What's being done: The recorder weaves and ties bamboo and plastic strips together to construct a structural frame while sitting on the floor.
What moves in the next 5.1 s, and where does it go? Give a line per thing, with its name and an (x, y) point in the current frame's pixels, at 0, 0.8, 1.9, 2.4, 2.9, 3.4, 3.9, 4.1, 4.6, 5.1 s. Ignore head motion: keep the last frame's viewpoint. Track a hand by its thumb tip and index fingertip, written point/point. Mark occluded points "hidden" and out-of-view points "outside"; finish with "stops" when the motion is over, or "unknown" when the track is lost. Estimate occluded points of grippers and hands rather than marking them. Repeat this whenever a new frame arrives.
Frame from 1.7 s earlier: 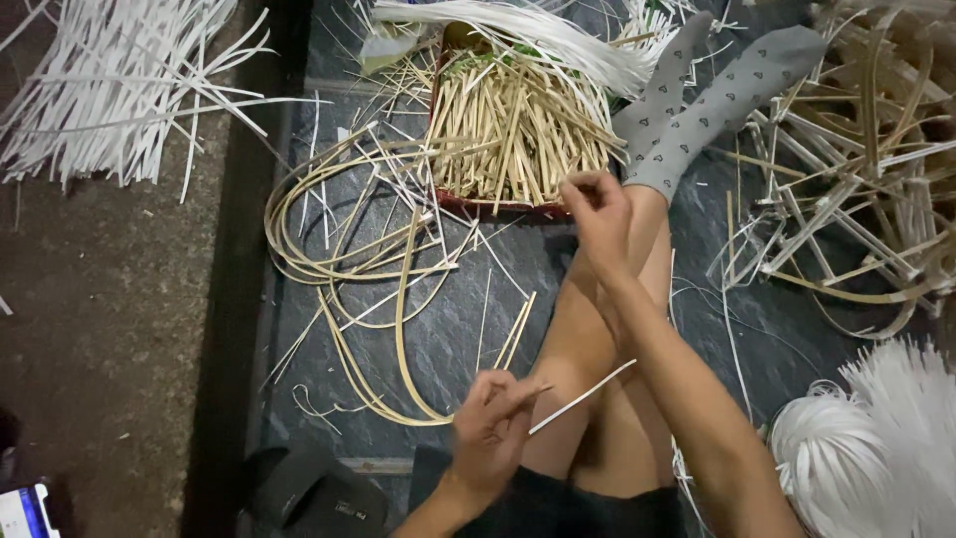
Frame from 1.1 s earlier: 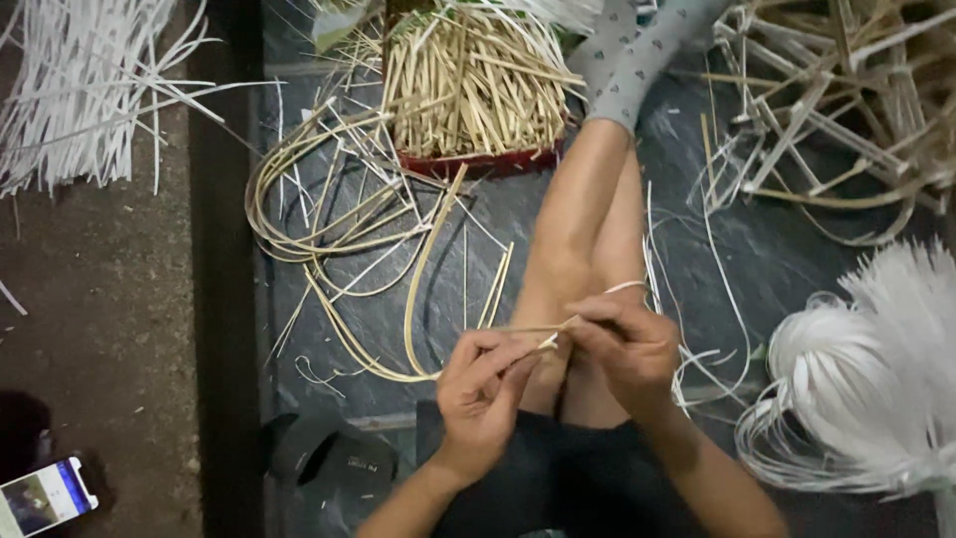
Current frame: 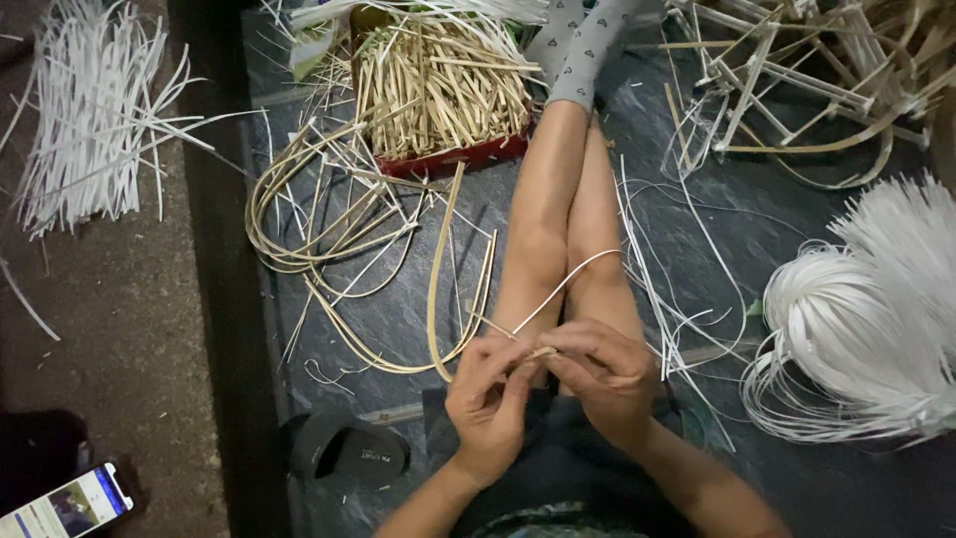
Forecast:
long curved bamboo strip: (432, 336) (440, 276) (440, 255) (391, 343) (411, 358) (431, 375) (410, 364) (401, 357) (396, 367) (396, 365)
short bamboo stick: (505, 332) (531, 297) (398, 316) (456, 348) (510, 379) (505, 377) (505, 379) (507, 375) hidden hidden
long white plastic strip: hidden (702, 364) (529, 308) (604, 401) (651, 362) (561, 364) (559, 368) (561, 367) (521, 361) (609, 324)
left hand: (529, 367)/(526, 344) (528, 356)/(529, 347) (413, 349)/(408, 335) (534, 388)/(540, 385) (518, 389)/(524, 375) (521, 380)/(521, 361) (522, 379)/(523, 361) (517, 378)/(522, 358) (508, 384)/(516, 365) (508, 380)/(512, 371)
right hand: (551, 355)/(547, 339) (664, 362)/(667, 348) (604, 369)/(591, 344) (647, 364)/(638, 348) (563, 350)/(555, 345) (548, 372)/(546, 364) (547, 372)/(544, 366) (548, 369)/(547, 360) (529, 347)/(524, 340) (531, 366)/(533, 353)

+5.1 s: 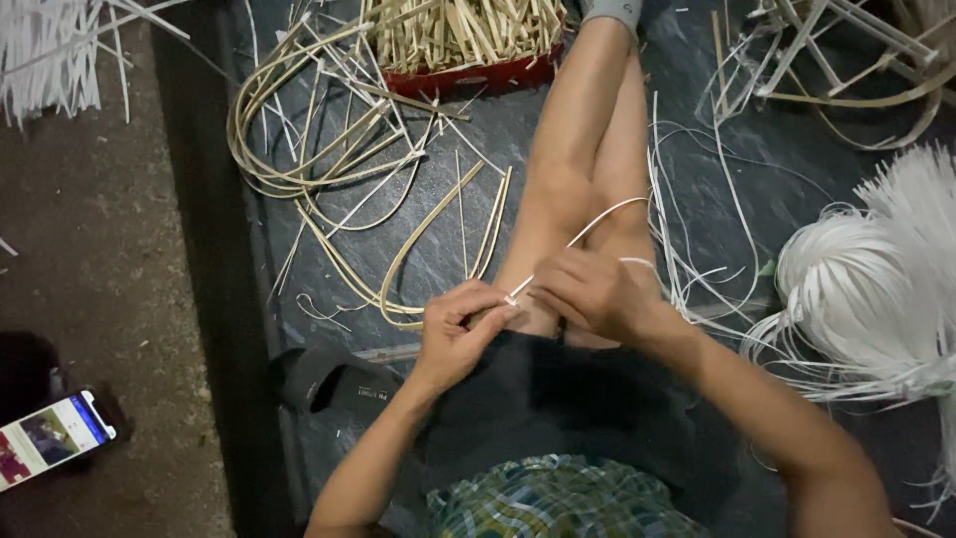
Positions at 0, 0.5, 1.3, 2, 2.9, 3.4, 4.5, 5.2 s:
long curved bamboo strip: (384, 288) (384, 290) (335, 267) (306, 244) (412, 222) (424, 208) (575, 99) (546, 127)
short bamboo stick: hidden hidden hidden hidden hidden hidden (541, 99) (626, 141)
long white plastic strip: (627, 260) (542, 315) (539, 328) (611, 336) (569, 356) (621, 313) (662, 186) (537, 258)
left hand: (508, 312)/(512, 303) (520, 307)/(528, 298) (519, 312)/(532, 296) (512, 338)/(532, 310) (577, 379)/(579, 354) (508, 382)/(537, 335) (466, 160)/(469, 142) (510, 253)/(517, 229)
right hand: (535, 299)/(538, 285) (536, 340)/(550, 344) (547, 352)/(532, 351) (552, 286)/(543, 297) (493, 331)/(460, 289) (654, 329)/(652, 284) outside (564, 285)/(567, 265)

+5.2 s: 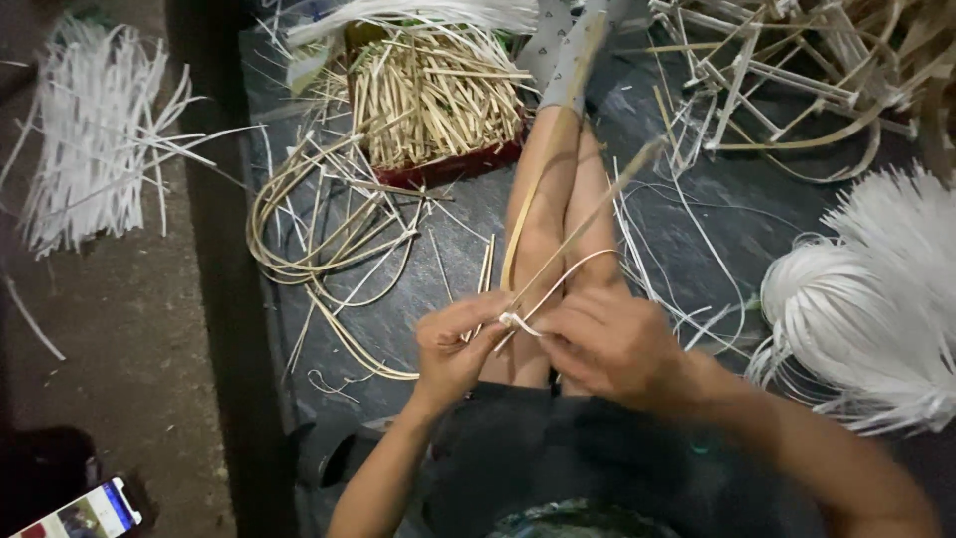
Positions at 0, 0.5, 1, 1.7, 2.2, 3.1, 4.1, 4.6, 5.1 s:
long curved bamboo strip: (520, 221) (521, 217) (522, 211) (502, 221) (522, 211) (515, 212) (509, 204) (354, 253) (415, 185)
short bamboo stick: (586, 224) (581, 230) (576, 236) (567, 263) (600, 250) (572, 244) (535, 274) (309, 272) (406, 295)
long white plastic strip: (524, 326) (532, 296) (514, 321) (583, 220) (505, 310) (501, 316) (512, 254) (601, 203) (591, 263)
left hand: (505, 325)/(508, 304) (521, 331)/(521, 312) (484, 321)/(493, 302) (472, 318)/(474, 297) (500, 328)/(506, 302) (483, 315)/(486, 294) (484, 313)/(488, 293) (236, 281)/(251, 279) (380, 257)/(385, 241)
right hand: (544, 344)/(543, 327) (539, 294)/(546, 272) (532, 350)/(530, 341) (652, 161)/(656, 147) (515, 318)/(517, 301) (511, 334)/(513, 321) (549, 234)/(562, 218) (882, 134)/(881, 126) unknown

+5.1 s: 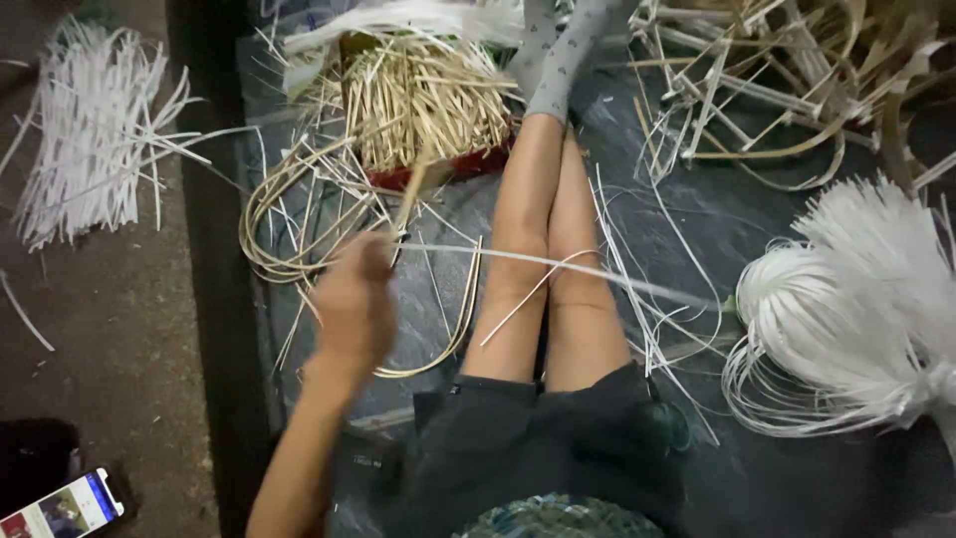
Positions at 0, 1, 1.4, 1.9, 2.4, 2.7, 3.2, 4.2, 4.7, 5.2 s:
long curved bamboo strip: (409, 194) (497, 233) (474, 210) (508, 220) (523, 251) (465, 233) (515, 226) (395, 198) (484, 187) (514, 256)
short bamboo stick: (398, 296) (652, 356) (612, 294) (619, 339) (653, 365) (599, 309) (616, 345) (379, 219) (616, 249) (616, 329)
long white plastic strip: (575, 269) (548, 278) (597, 326) (589, 296) (588, 289) (566, 353) (598, 306) (562, 290) (551, 294) (548, 298)
left hand: (375, 261)/(380, 246) (496, 358)/(511, 337) (495, 332)/(506, 318) (512, 352)/(523, 328) (515, 373)/(526, 356) (501, 348)/(513, 329) (510, 367)/(526, 346) (354, 261)/(362, 242) (516, 303)/(529, 287) (518, 354)/(527, 326)

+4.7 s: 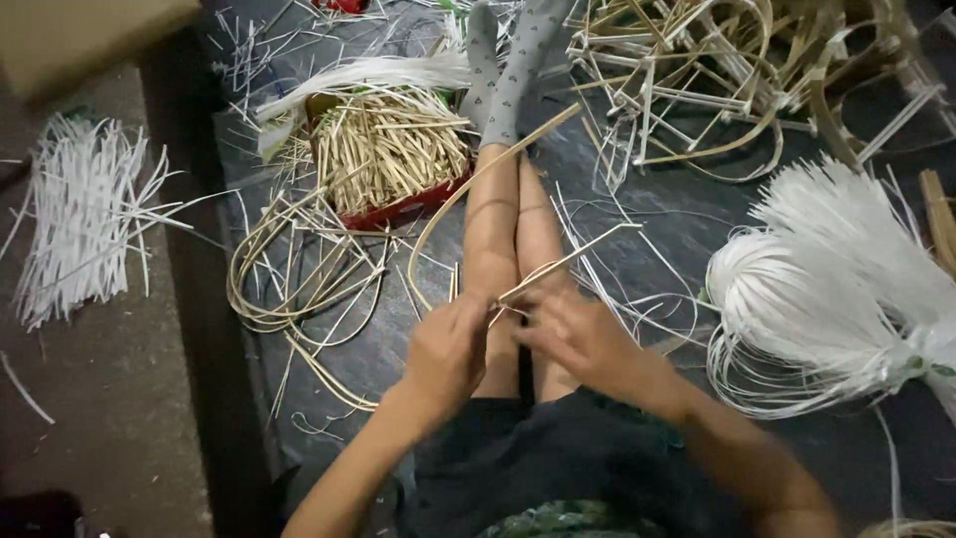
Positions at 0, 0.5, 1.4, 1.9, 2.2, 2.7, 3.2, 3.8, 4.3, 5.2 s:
long curved bamboo strip: (436, 218) (466, 277) (448, 281) (425, 261) (443, 290) (436, 266) (458, 253) (445, 261) (430, 277) (405, 290)
short bamboo stick: (565, 260) (568, 333) (562, 331) (528, 300) (564, 334) (551, 331) (474, 283) (518, 291) (497, 325) (489, 338)
long white plastic strip: (511, 309) (507, 313) (506, 316) (483, 324) (523, 298) (515, 315) (496, 363) (500, 299) (484, 286) (479, 292)
left hand: (480, 323)/(489, 305) (482, 368)/(484, 340) (478, 370)/(485, 342) (464, 344)/(472, 316) (501, 364)/(498, 349) (485, 362)/(490, 334) (433, 330)/(449, 295) (468, 327)/(484, 298) (470, 343)/(465, 330) (476, 353)/(469, 333)
right hand: (529, 344)/(520, 298) (529, 280)/(528, 291) (533, 270)/(529, 274) (527, 347)/(522, 348) (535, 265)/(532, 272) (533, 284)/(528, 295) (535, 406)/(530, 410) (543, 330)/(522, 288) (503, 252)/(500, 255) (493, 228)/(487, 233)

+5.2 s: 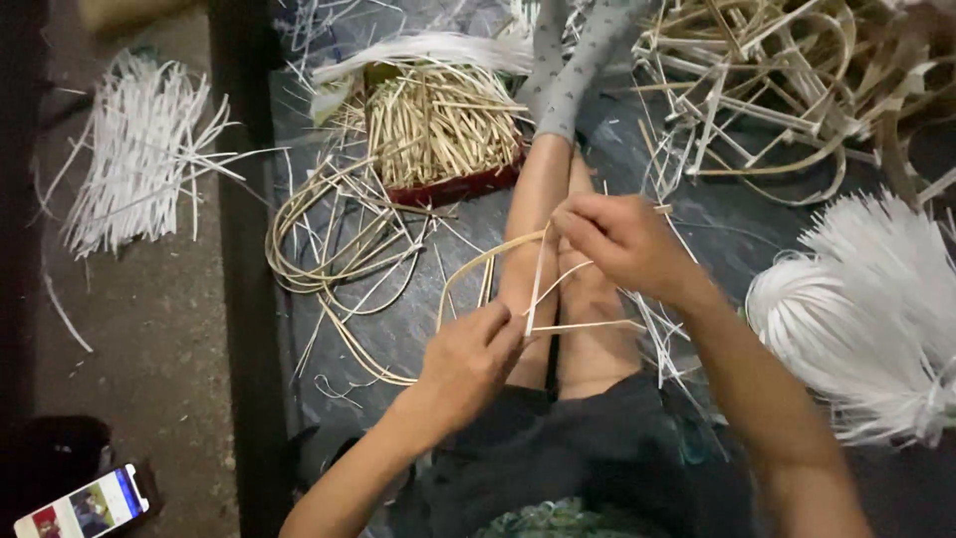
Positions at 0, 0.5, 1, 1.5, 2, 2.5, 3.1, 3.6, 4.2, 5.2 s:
long curved bamboo strip: (465, 269) (476, 275) (489, 268) (492, 271) (487, 266) (499, 268) (499, 270) (502, 270) (494, 263) (513, 281)
short bamboo stick: (541, 330) (536, 317) (518, 305) (512, 303) (515, 309) (515, 314) (529, 335) (507, 311) (514, 323) (518, 330)
long white plastic strip: (536, 284) (535, 285) (523, 310) (525, 363) (536, 347) (563, 339) (551, 299) (516, 323) (549, 310) (542, 326)
left hand: (524, 344)/(522, 322) (505, 336)/(516, 311) (498, 329)/(511, 299) (499, 333)/(508, 294) (497, 329)/(514, 299) (513, 328)/(512, 314) (526, 349)/(527, 329) (505, 324)/(518, 300) (512, 343)/(523, 318) (521, 344)/(531, 319)
right hand: (561, 222)/(551, 227) (558, 254)/(556, 268) (546, 317)/(550, 324) (556, 375)/(555, 377) (561, 368)/(548, 368) (585, 366)/(577, 366) (580, 253)/(569, 268) (550, 361)/(543, 350) (577, 315)/(566, 315) (576, 335)/(565, 329)

